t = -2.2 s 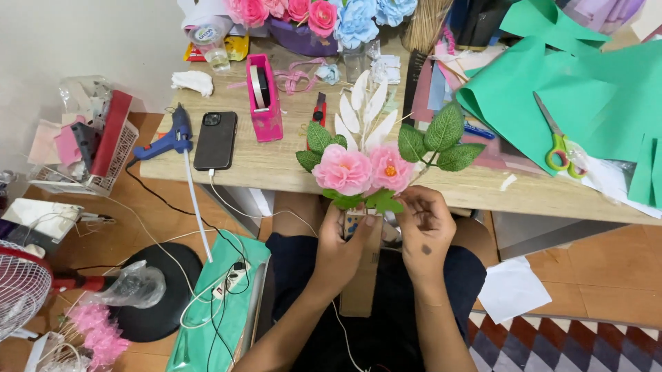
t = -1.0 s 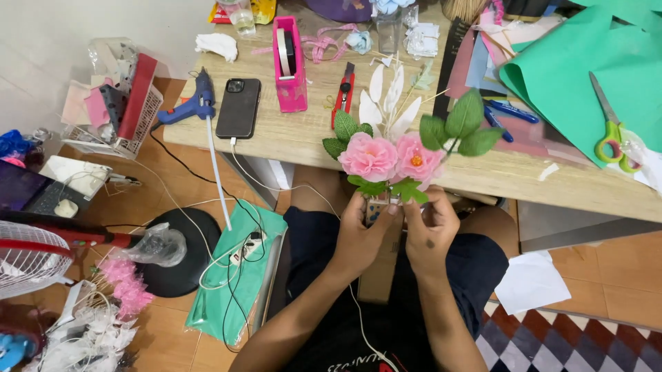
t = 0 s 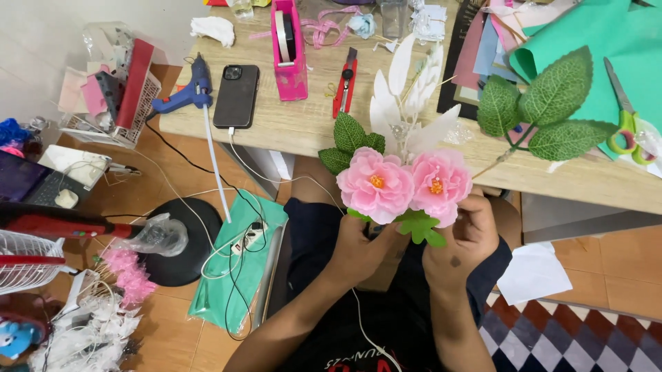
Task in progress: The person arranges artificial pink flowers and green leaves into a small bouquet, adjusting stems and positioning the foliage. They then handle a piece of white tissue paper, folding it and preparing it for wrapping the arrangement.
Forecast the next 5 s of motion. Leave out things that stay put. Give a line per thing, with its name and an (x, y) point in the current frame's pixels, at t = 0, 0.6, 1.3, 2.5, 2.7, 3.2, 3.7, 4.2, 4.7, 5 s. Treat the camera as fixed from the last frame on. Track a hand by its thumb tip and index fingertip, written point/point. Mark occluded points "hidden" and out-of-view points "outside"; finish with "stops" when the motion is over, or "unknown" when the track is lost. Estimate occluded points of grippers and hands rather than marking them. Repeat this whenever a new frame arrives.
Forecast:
pink flower bouquet on cardboard strip: (398, 191) (392, 187) (391, 180) (396, 171) (396, 171) (399, 171) (419, 169) (414, 166) (406, 170) (412, 177)
green leaf sprig on stick: (348, 146) (342, 137) (346, 130) (358, 117) (353, 120) (359, 120) (388, 116) (375, 114) (367, 115) (370, 125)
green leaf sprig on stick: (538, 116) (480, 153) (458, 165) (449, 187) (449, 181) (455, 180) (467, 187) (459, 183) (460, 182) (469, 203)
left hand: (389, 224)/(394, 216) (390, 217)/(388, 198) (393, 212)/(388, 185) (397, 202)/(396, 181) (399, 201)/(395, 180) (405, 202)/(403, 184) (419, 201)/(416, 186) (413, 200)/(407, 183) (411, 207)/(405, 181) (420, 213)/(406, 207)
right hand: (437, 198)/(442, 202) (414, 204)/(414, 211) (415, 198)/(414, 206) (421, 199)/(417, 199) (419, 199)/(419, 192) (453, 191)/(479, 162) (425, 191)/(422, 176) (459, 181)/(462, 173) (513, 181)/(514, 135) (444, 182)/(464, 180)

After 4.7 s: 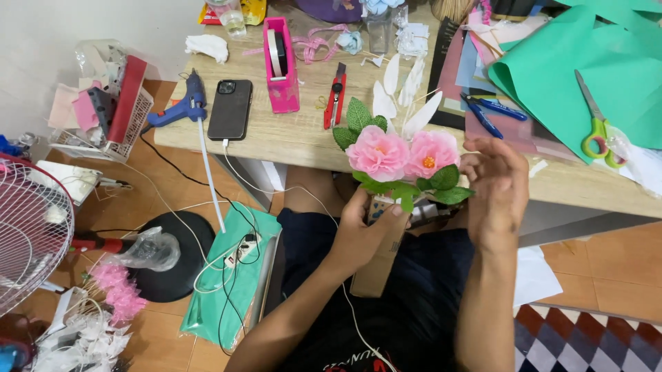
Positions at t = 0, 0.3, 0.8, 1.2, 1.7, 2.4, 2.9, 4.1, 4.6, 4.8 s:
pink flower bouquet on cardboard strip: (395, 176) (401, 182) (401, 187) (397, 190) (389, 182) (388, 179) (389, 175) (383, 177) (386, 175) (389, 174)
green leaf sprig on stick: (357, 125) (360, 134) (360, 144) (352, 148) (342, 138) (340, 136) (345, 132) (293, 129) (317, 128) (328, 135)
green leaf sprig on stick: (446, 185) (455, 205) (459, 211) (456, 220) (445, 197) (440, 187) (443, 178) (433, 178) (435, 182) (438, 182)
left hand: (401, 210)/(395, 186) (410, 216)/(397, 211) (406, 225)/(377, 233) (405, 223)/(407, 212) (397, 210)/(402, 208) (401, 202)/(402, 184) (365, 183)/(371, 177) (325, 167)/(336, 163) (341, 171)/(349, 162) (350, 176)/(358, 165)
right hand: (493, 182)/(492, 139) (430, 185)/(448, 182) (444, 180)/(428, 168) (422, 187)/(487, 194) (430, 211)/(451, 187) (403, 218)/(419, 187) (372, 206)/(381, 201) (364, 211)/(372, 192) (367, 212)/(376, 195) (370, 208)/(377, 194)

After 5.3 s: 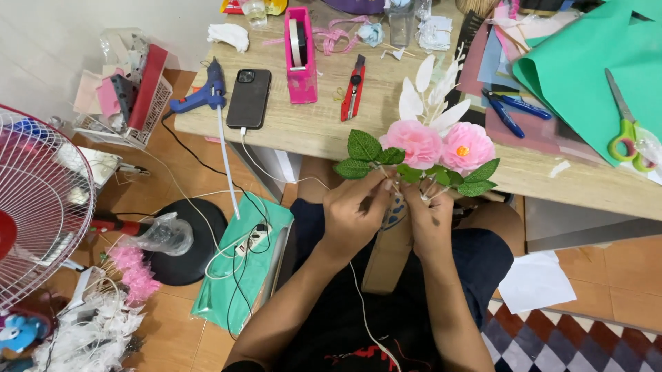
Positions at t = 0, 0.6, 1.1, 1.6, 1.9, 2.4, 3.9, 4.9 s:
pink flower bouquet on cardboard strip: (419, 167) (420, 170) (417, 167) (442, 36) (431, 57) (431, 57) (431, 57) (451, 115)
green leaf sprig on stick: (368, 157) (380, 157) (371, 134) (265, 133) (286, 170) (340, 129) (394, 67) (384, 108)
green leaf sprig on stick: (474, 180) (469, 183) (467, 182) (489, 5) (455, 35) (455, 35) (455, 35) (525, 122)
blue-handled cutting pliers: (508, 106) (508, 106) (508, 106) (508, 106) (508, 106) (542, 91) (501, 106) (508, 114)
left hand: (389, 177)/(392, 168) (393, 182)/(395, 176) (384, 173)/(391, 172) (325, 150)/(327, 147) (339, 166)/(340, 164) (392, 137)/(395, 137) (446, 85)/(450, 84) (418, 134)/(419, 129)
right hand: (402, 173)/(407, 198) (404, 181)/(414, 207) (396, 185)/(399, 208) (437, 27)/(456, 28) (459, 79)/(476, 63) (538, 113)/(536, 109) (494, 110)/(465, 133) (404, 168)/(453, 142)

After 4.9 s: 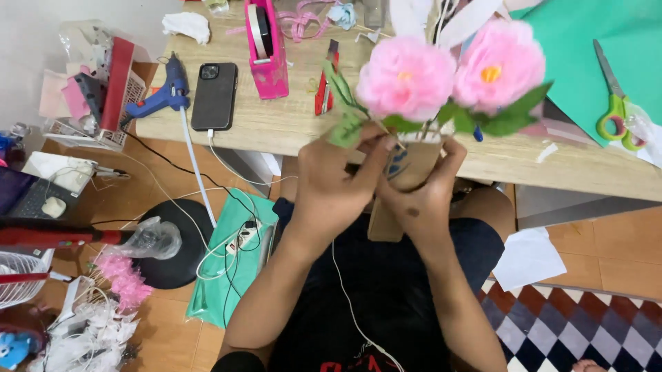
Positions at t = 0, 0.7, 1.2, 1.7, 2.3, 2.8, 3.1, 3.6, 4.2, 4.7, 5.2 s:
pink flower bouquet on cardboard strip: (429, 109) (406, 167) (388, 162) (401, 175) (386, 164) (372, 167) (373, 167) (382, 166) (390, 169) (393, 175) (369, 157)
green leaf sprig on stick: (349, 112) (354, 145) (341, 166) (351, 179) (348, 178) (335, 177) (335, 179) (336, 169) (344, 179) (354, 185) (334, 169)
green leaf sprig on stick: (507, 116) (454, 188) (434, 178) (450, 194) (437, 181) (423, 182) (423, 178) (440, 186) (446, 191) (449, 191) (418, 159)
left hand: (388, 139)/(389, 133) (371, 184)/(372, 184) (362, 180)/(357, 194) (369, 184)/(363, 207) (354, 197)/(343, 171) (343, 201)/(325, 161) (353, 188)/(332, 180) (359, 169)/(347, 187) (357, 173)/(360, 199) (368, 196)/(360, 193) (369, 199)/(374, 180)
right hand: (380, 170)/(431, 140) (353, 223)/(401, 198) (347, 223)/(386, 197) (388, 172)/(377, 183) (370, 172)/(367, 203) (352, 172)/(353, 202) (361, 174)/(353, 198) (366, 181)/(364, 197) (371, 175)/(360, 190) (376, 181)/(368, 171) (379, 188)/(385, 188)

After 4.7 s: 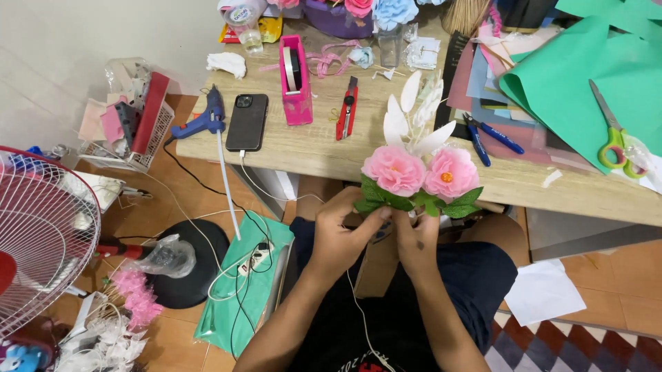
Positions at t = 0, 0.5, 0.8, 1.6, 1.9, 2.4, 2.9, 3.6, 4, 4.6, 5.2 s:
pink flower bouquet on cardboard strip: (409, 190) (385, 175) (384, 174) (386, 176) (397, 178) (399, 179) (397, 174) (403, 172) (391, 171) (401, 173) (401, 171)
green leaf sprig on stick: (374, 196) (354, 184) (351, 180) (354, 181) (363, 183) (371, 184) (363, 175) (373, 169) (361, 163) (372, 169) (371, 170)
green leaf sprig on stick: (460, 204) (431, 177) (431, 177) (432, 178) (451, 178) (454, 179) (445, 180) (455, 172) (434, 166) (438, 179) (446, 173)
left hand: (387, 206)/(379, 204) (385, 214)/(390, 197) (374, 204)/(382, 213) (384, 204)/(389, 205) (396, 203)/(393, 216) (398, 203)/(405, 205) (397, 194)/(404, 198) (403, 203)/(401, 198) (392, 186)/(397, 189) (403, 194)/(405, 194) (396, 203)/(398, 192)
right hand: (394, 194)/(386, 184) (396, 202)/(402, 201) (382, 199)/(380, 196) (386, 202)/(397, 204) (420, 203)/(425, 182) (418, 184)/(423, 182) (422, 205)/(428, 180) (422, 168)/(429, 183) (430, 176)/(434, 166) (435, 159)/(450, 149) (406, 191)/(406, 182)

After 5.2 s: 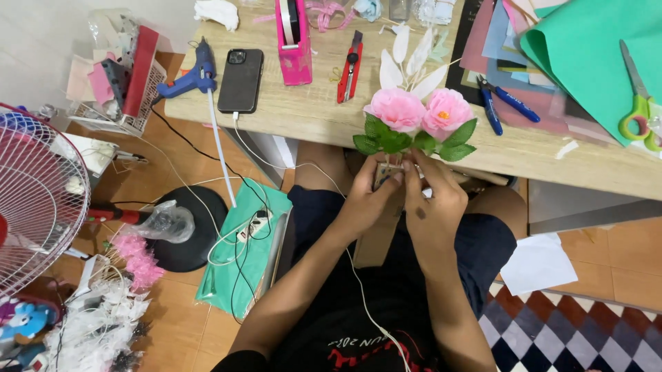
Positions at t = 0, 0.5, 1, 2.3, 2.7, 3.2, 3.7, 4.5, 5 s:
pink flower bouquet on cardboard strip: (405, 139) (406, 143) (406, 144) (404, 141) (399, 141) (404, 150) (410, 151) (406, 160) (391, 137)
green leaf sprig on stick: (373, 137) (374, 140) (371, 138) (372, 139) (363, 142) (367, 148) (374, 151) (372, 166) (351, 140)
green leaf sprig on stick: (454, 143) (455, 146) (453, 145) (453, 142) (452, 140) (455, 154) (462, 157) (459, 162) (444, 138)
left hand: (399, 174)/(402, 162) (396, 173)/(404, 162) (395, 177)/(403, 157) (397, 172)/(399, 167) (396, 169)/(396, 169) (395, 178)/(398, 174) (399, 189)/(395, 166) (393, 198)/(389, 172) (391, 168)/(388, 150)
right hand: (411, 161)/(412, 150) (403, 165)/(405, 161) (404, 165)/(404, 164) (415, 166)/(422, 157) (418, 158)/(428, 147) (400, 167)/(407, 186) (403, 174)/(412, 182) (402, 179)/(403, 195) (407, 184)/(409, 180)

